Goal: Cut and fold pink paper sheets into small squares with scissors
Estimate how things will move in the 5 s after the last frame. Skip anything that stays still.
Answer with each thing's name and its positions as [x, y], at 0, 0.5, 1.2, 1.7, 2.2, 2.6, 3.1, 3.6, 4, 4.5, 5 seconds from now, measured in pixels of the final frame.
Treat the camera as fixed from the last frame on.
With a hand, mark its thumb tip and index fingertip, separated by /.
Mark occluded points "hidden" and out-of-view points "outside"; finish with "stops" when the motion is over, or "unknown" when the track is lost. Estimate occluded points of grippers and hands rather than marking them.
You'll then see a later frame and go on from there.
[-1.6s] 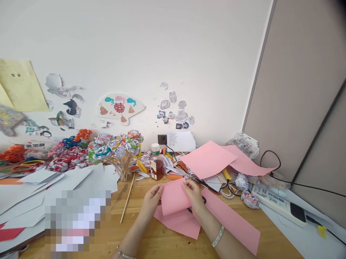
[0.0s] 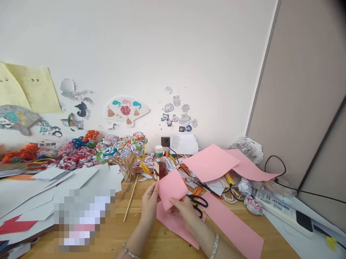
small pink paper sheet: [172, 189] [173, 189] [172, 189] [172, 189] [171, 188] [171, 190] [175, 184] [176, 184] [178, 196] [176, 194] [173, 185]
left hand: [159, 185]/[162, 182] [160, 184]/[163, 182] [160, 184]/[161, 181] [160, 184]/[162, 181] [160, 183]/[161, 181] [161, 184]/[162, 183] [175, 194]/[172, 188] [174, 195]/[171, 187] [173, 193]/[174, 196] [169, 189]/[168, 196] [167, 188]/[169, 188]
right hand: [169, 197]/[171, 195] [169, 196]/[172, 196] [170, 196]/[174, 208] [180, 187]/[176, 207] [184, 185]/[181, 197] [180, 187]/[181, 194] [184, 183]/[185, 190] [184, 184]/[183, 190] [185, 183]/[184, 187] [185, 182]/[182, 187] [166, 200]/[165, 203]

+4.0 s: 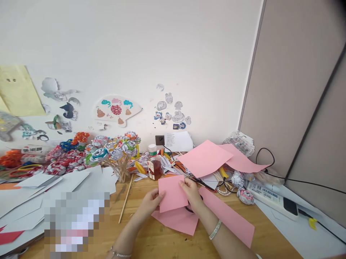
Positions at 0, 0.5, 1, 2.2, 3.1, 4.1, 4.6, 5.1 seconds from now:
small pink paper sheet: [173, 194] [170, 192] [168, 183] [167, 183] [167, 182] [165, 187] [170, 178] [170, 174]
left hand: [167, 191]/[169, 194] [164, 188]/[163, 194] [162, 186]/[164, 186] [162, 186]/[163, 191] [162, 186]/[163, 189] [154, 182]/[155, 184] [169, 192]/[165, 191] [165, 188]/[161, 186]
right hand: [179, 181]/[178, 184] [179, 179]/[177, 184] [161, 198]/[160, 201] [163, 195]/[164, 208] [174, 182]/[174, 198] [178, 181]/[181, 191] [182, 177]/[182, 186] [181, 178]/[179, 186]

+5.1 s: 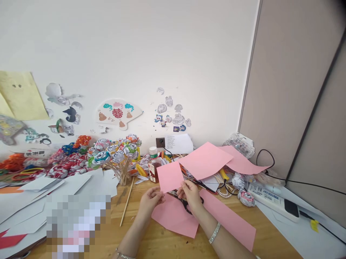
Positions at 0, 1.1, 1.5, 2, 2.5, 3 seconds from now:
small pink paper sheet: [171, 177] [163, 192] [166, 192] [173, 190] [167, 195] [163, 191]
left hand: [166, 191]/[162, 189] [170, 195]/[167, 185] [164, 187]/[163, 185] [154, 186]/[162, 182] [165, 191]/[165, 188] [149, 188]/[151, 187]
right hand: [182, 180]/[180, 189] [166, 200]/[165, 207] [169, 195]/[172, 201] [182, 184]/[183, 190] [181, 184]/[181, 190] [186, 182]/[183, 187]

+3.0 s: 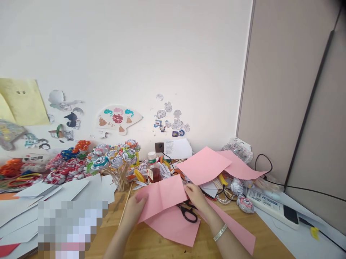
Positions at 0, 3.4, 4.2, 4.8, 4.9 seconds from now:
small pink paper sheet: [161, 197] [178, 166] stops
black-handled scissors: [181, 206] [181, 186] [181, 186] [180, 182] [180, 182]
left hand: [147, 194]/[149, 193] [160, 166]/[165, 158] [161, 166]/[168, 156] stops
right hand: [184, 188]/[182, 193] [179, 198]/[168, 202] [176, 195]/[169, 201] [187, 206]/[180, 204] [186, 205]/[179, 203]

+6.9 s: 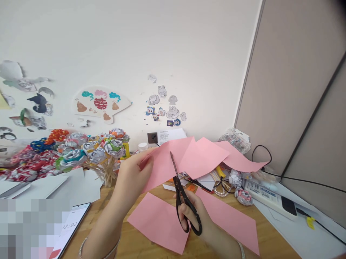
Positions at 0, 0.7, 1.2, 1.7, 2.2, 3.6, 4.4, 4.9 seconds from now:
small pink paper sheet: [169, 162] [167, 164] [167, 164] [168, 165] [169, 166] [169, 169] stops
black-handled scissors: [179, 186] [181, 186] [182, 186] [183, 185] [184, 185] stops
left hand: [151, 160]/[161, 150] [154, 159]/[158, 158] [154, 159]/[157, 160] [157, 160]/[158, 159] [159, 161]/[161, 161] [163, 164]/[165, 167] [164, 164]/[167, 161] [164, 165]/[166, 164]
right hand: [180, 205]/[177, 203] [186, 199]/[177, 200] [184, 202]/[178, 201] [187, 197]/[179, 200] [188, 195]/[179, 199] [188, 192]/[182, 199] stops

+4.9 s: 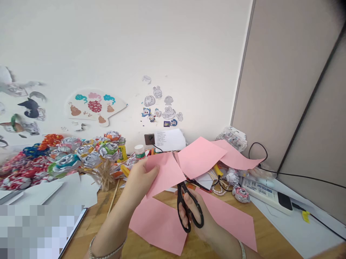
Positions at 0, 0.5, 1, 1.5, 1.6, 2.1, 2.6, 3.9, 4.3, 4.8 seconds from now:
small pink paper sheet: [165, 173] [165, 174] [166, 175] [152, 176] [143, 178] [135, 183] [147, 190] [171, 196] [173, 197] [175, 195]
pink paper square: hidden hidden hidden [187, 203] [187, 203] [187, 203] [186, 206] [164, 209] [169, 210] [171, 207]
black-handled scissors: [182, 186] [182, 186] [183, 187] [187, 181] [185, 188] [161, 213] [165, 218] stops
left hand: [159, 166]/[162, 166] [159, 168]/[163, 169] [161, 169]/[164, 170] [151, 167]/[151, 168] [141, 173]/[141, 173] [128, 181]/[128, 178] [143, 184]/[144, 184] [167, 194]/[171, 186] [166, 191]/[170, 192] [167, 194]/[168, 191]
right hand: [183, 191]/[181, 201] [182, 191]/[181, 201] [184, 189]/[180, 198] [183, 185]/[182, 189] [177, 194]/[179, 190] [177, 221]/[167, 210] [195, 194]/[195, 186] [180, 189]/[181, 186] stops

